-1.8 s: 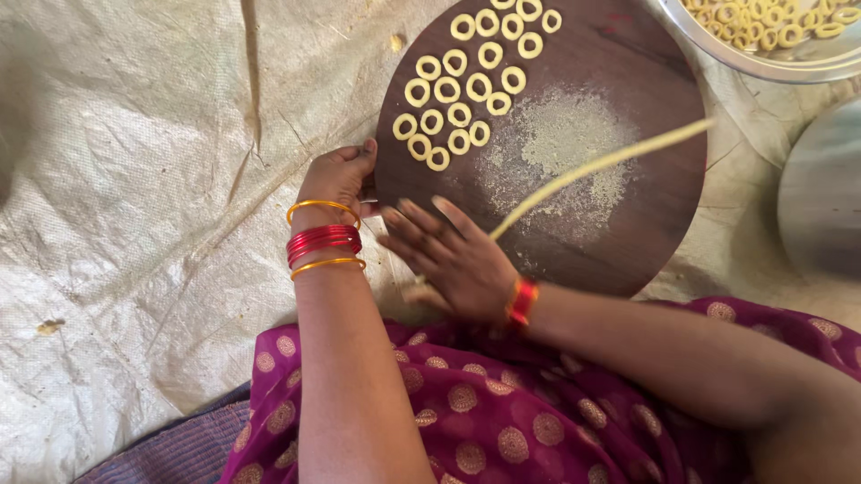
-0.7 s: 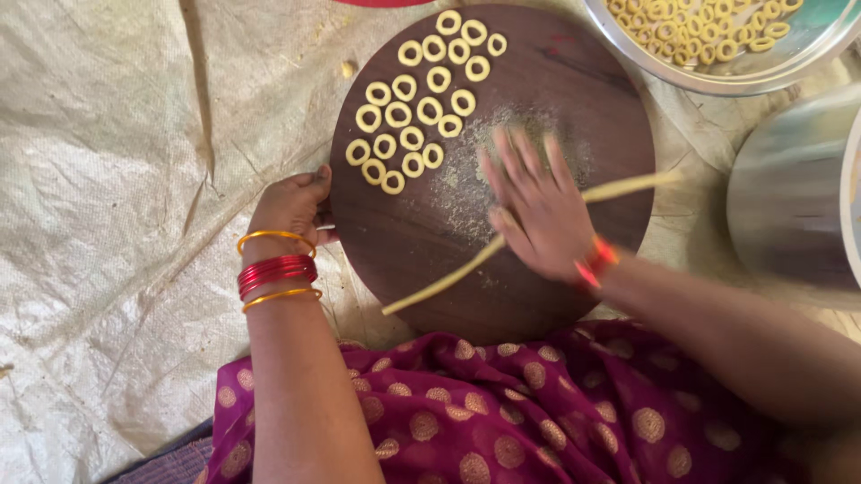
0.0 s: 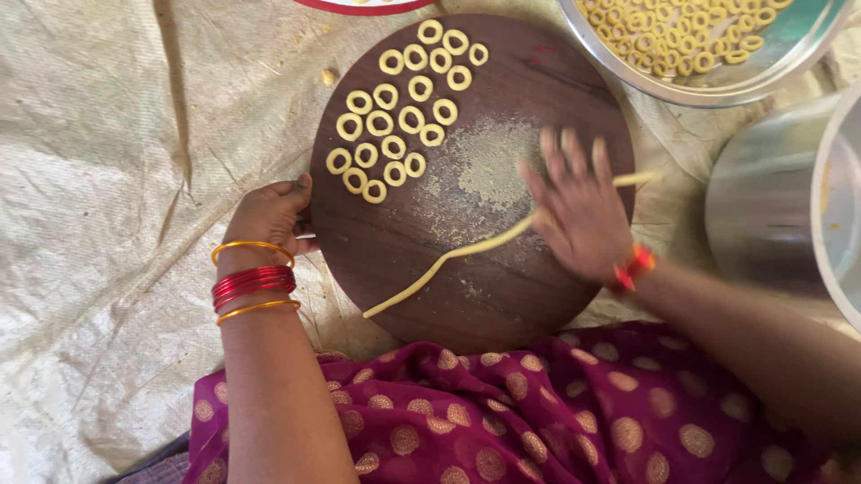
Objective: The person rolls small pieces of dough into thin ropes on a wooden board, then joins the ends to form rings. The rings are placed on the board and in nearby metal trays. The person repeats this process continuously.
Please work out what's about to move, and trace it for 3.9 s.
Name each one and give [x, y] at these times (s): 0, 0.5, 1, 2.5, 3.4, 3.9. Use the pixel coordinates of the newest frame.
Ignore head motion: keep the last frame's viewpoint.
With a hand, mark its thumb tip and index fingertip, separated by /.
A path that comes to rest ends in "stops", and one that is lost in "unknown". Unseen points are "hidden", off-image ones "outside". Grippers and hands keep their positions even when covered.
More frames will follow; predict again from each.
long dough rope: [511, 234] [506, 234] [504, 237] [539, 214] [536, 120] [501, 142]
short dough rope: hidden hidden hidden [393, 266] [393, 266] [376, 262]
left hand: [309, 173]/[319, 187] [311, 177]/[319, 188] [312, 178]/[322, 197] [306, 160]/[293, 180] [446, 185]/[425, 179] [392, 211]/[370, 202]
right hand: [532, 208]/[524, 150] [538, 232]/[527, 168] [460, 315]/[455, 247] [526, 240]/[508, 208] [596, 113]/[586, 97] [431, 245]/[414, 227]

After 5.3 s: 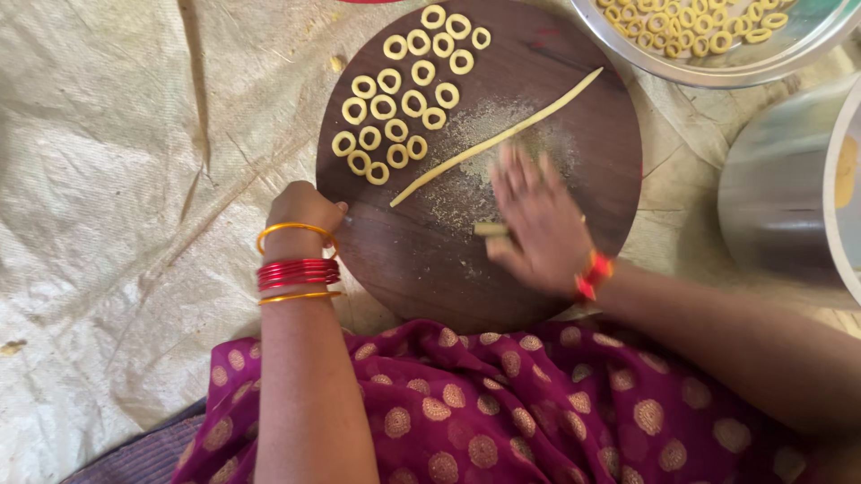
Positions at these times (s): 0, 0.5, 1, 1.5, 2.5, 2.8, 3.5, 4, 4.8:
short dough rope: [504, 230] [501, 198] [556, 245] [543, 247] [514, 190] [532, 254] [551, 245] [535, 219] [530, 241]
left hand: [345, 206]/[315, 212] [339, 201]/[312, 205] [353, 205]/[322, 202] [346, 203]/[318, 207] [337, 203]/[311, 200] [345, 202]/[318, 201] [344, 204]/[320, 204] [352, 202]/[321, 202] [331, 217]/[313, 219]
right hand: [488, 244]/[498, 162] [491, 182]/[490, 106] [464, 282]/[461, 212] [449, 302]/[451, 221] [510, 145]/[524, 75] [532, 280]/[529, 212] [649, 234]/[673, 155] [519, 188]/[528, 116] [621, 172]/[622, 180]

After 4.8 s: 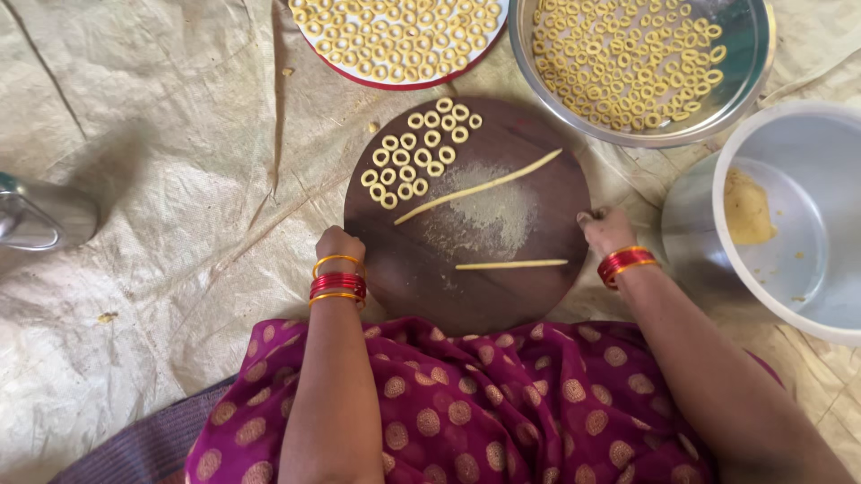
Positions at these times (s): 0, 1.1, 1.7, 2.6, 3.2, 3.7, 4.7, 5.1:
short dough rope: [511, 265] [511, 265] [511, 265] [478, 324] [488, 309] [490, 270] [456, 274] [465, 272]
left hand: [357, 238]/[344, 240] [355, 284]/[339, 281] [322, 310]/[340, 298] [438, 313]/[442, 311] [458, 300]/[450, 294] [457, 288]/[461, 289] [452, 252]/[453, 243] [466, 248]/[464, 240]
right hand: [581, 212]/[585, 220] [612, 345]/[612, 337] [547, 315]/[554, 302] [509, 316]/[509, 304] [500, 310]/[491, 286] [495, 271]/[490, 257] [477, 259]/[473, 249] [483, 246]/[475, 244]

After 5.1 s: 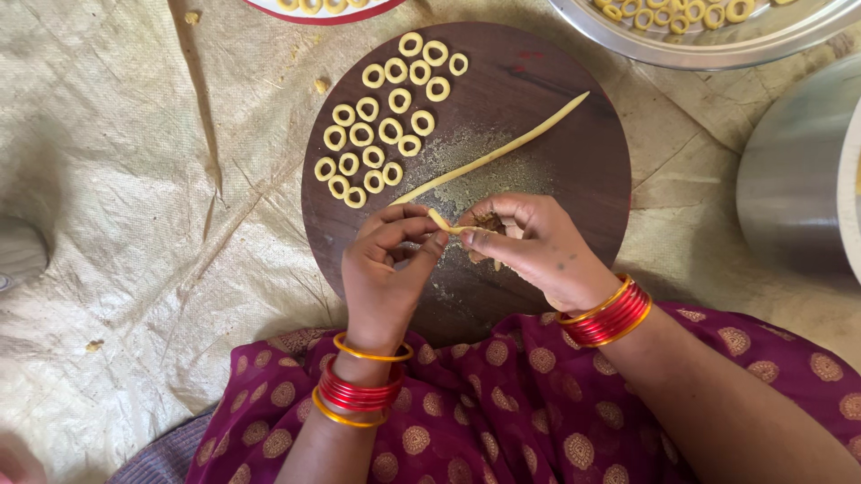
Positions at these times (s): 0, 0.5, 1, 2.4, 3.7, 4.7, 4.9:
short dough rope: [471, 233] [492, 260] [486, 254] [485, 201] [474, 210] [489, 205] [491, 205]
small dough ring: [439, 221] [447, 225] [447, 232] [468, 269] [442, 262] [455, 255] [458, 254]
left hand: [443, 238]/[439, 226] [448, 252]/[444, 227] [445, 238]/[440, 224] [460, 267]/[448, 266] [452, 259]/[448, 246] [446, 245]/[449, 241] [433, 237]/[445, 231]
right hand: [464, 237]/[455, 230] [470, 239]/[460, 231] [476, 238]/[471, 234] [481, 236]/[490, 225] [472, 260]/[458, 241] [466, 252]/[462, 230] [470, 246]/[462, 228]

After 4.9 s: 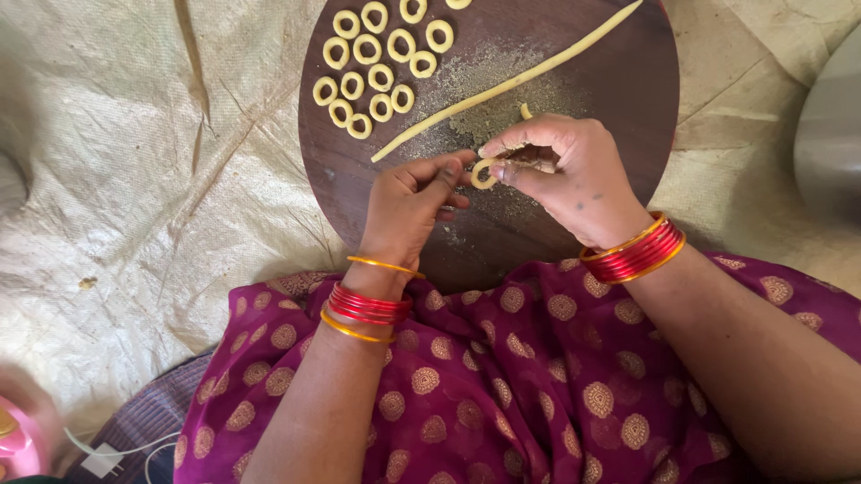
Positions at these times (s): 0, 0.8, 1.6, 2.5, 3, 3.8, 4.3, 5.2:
short dough rope: [526, 116] [529, 128] [541, 136] [521, 156] [500, 155] [512, 177] [550, 132] [519, 170]
small dough ring: [486, 173] [316, 132] [331, 146] stops
small dough ring: hidden hidden hidden hidden hidden [494, 149] [489, 147] [497, 172]
left hand: [456, 162]/[469, 159] [324, 139]/[314, 139] [347, 160]/[310, 134] [495, 196]/[503, 195] [470, 176]/[482, 168] [493, 165]/[487, 144] [486, 161]/[490, 147] [486, 182]/[497, 169]
right hand: [497, 171]/[489, 150] [523, 135]/[525, 111] [544, 165]/[560, 153] [533, 158]/[521, 135] [520, 157]/[515, 142] [517, 168]/[528, 112] [566, 125]/[574, 87] [520, 166]/[495, 155]

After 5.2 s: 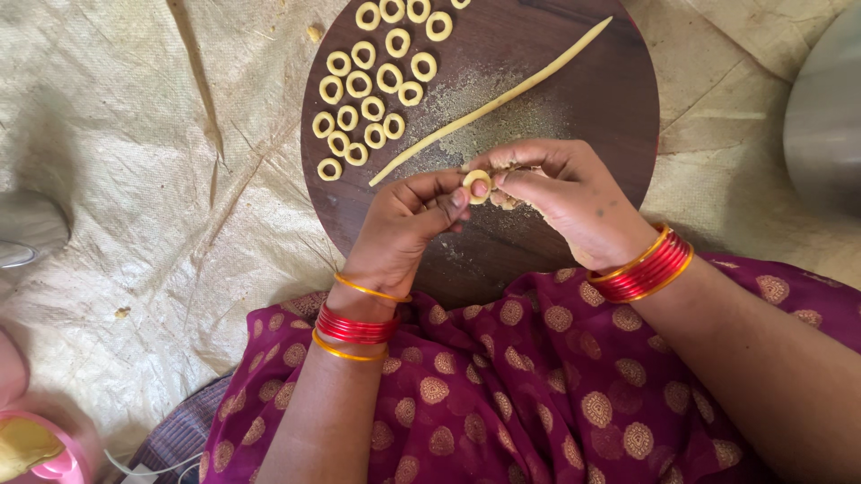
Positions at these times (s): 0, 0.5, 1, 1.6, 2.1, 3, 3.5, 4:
long dough rope: [494, 104] [494, 104] [494, 104] [494, 104] [487, 111] [472, 128] [490, 135] [508, 171]
short dough rope: [503, 181] [508, 175] [507, 170] [518, 162] [537, 116] outside stops
small dough ring: [478, 187] [328, 190] [349, 192] [354, 190] hidden hidden hidden hidden
left hand: [467, 198]/[479, 184] [333, 183]/[326, 183] [352, 196]/[345, 197] [350, 194]/[345, 201] [385, 177]/[371, 170] [394, 193]/[384, 185] [401, 201]/[394, 195] [395, 212]/[393, 214]
right hand: [499, 180]/[475, 171] [513, 175]/[495, 162] [509, 172]/[497, 153] [526, 170]/[515, 134] [523, 126]/[527, 89] [558, 100]/[542, 80] [573, 151]/[580, 119] [609, 148]/[606, 126]

